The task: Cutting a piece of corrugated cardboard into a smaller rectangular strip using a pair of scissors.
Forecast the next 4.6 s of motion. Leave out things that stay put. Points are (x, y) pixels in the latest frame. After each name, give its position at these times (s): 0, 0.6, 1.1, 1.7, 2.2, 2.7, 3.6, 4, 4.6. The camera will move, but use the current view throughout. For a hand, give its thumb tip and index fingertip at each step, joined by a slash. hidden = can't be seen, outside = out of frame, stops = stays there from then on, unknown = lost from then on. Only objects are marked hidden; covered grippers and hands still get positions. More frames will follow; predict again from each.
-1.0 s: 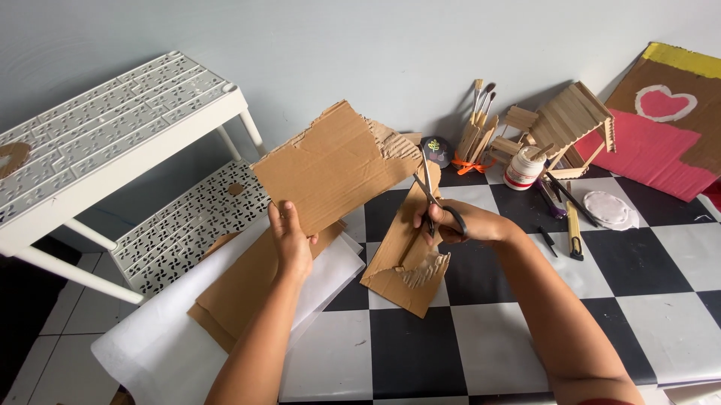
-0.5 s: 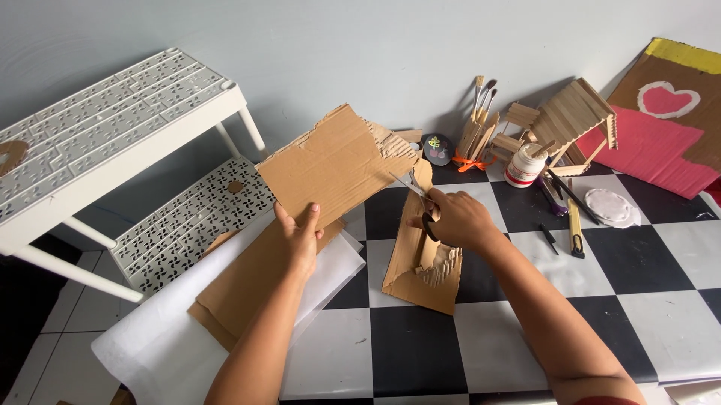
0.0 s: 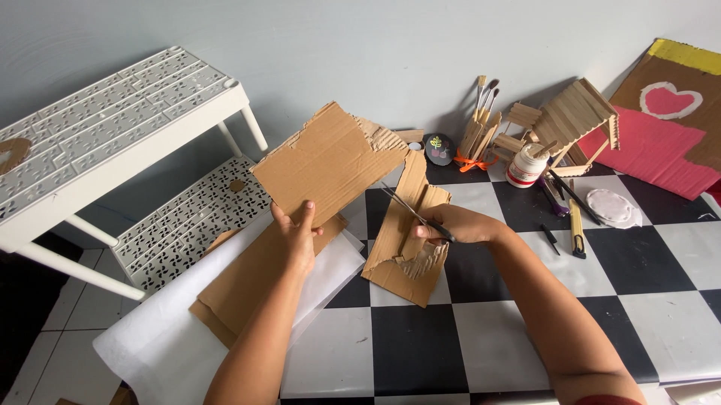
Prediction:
black-handled scissors: (421, 218) (424, 207) (422, 205) (426, 202) (431, 202) (437, 201) (443, 196) stops
rectangular brown cardboard piece: (321, 165) (337, 167) (339, 168) (348, 169) (355, 174) (364, 178) (374, 187) (375, 188) (378, 193)
torn cardboard scrap: (406, 251) (399, 254) (398, 254) (399, 256) (403, 263) (405, 268) (409, 277) (409, 279) (408, 284)
left hand: (310, 200)/(275, 202) (321, 203)/(291, 187) (322, 204)/(298, 189) (331, 206)/(306, 190) (340, 210)/(319, 196) (345, 215)/(327, 199) (356, 224)/(338, 206) stops
right hand: (408, 230)/(424, 240) (409, 221)/(414, 222) (408, 224)/(418, 222) (409, 219)/(420, 219) (412, 214)/(417, 215) (411, 211)/(413, 208) (424, 194)/(433, 206) stops

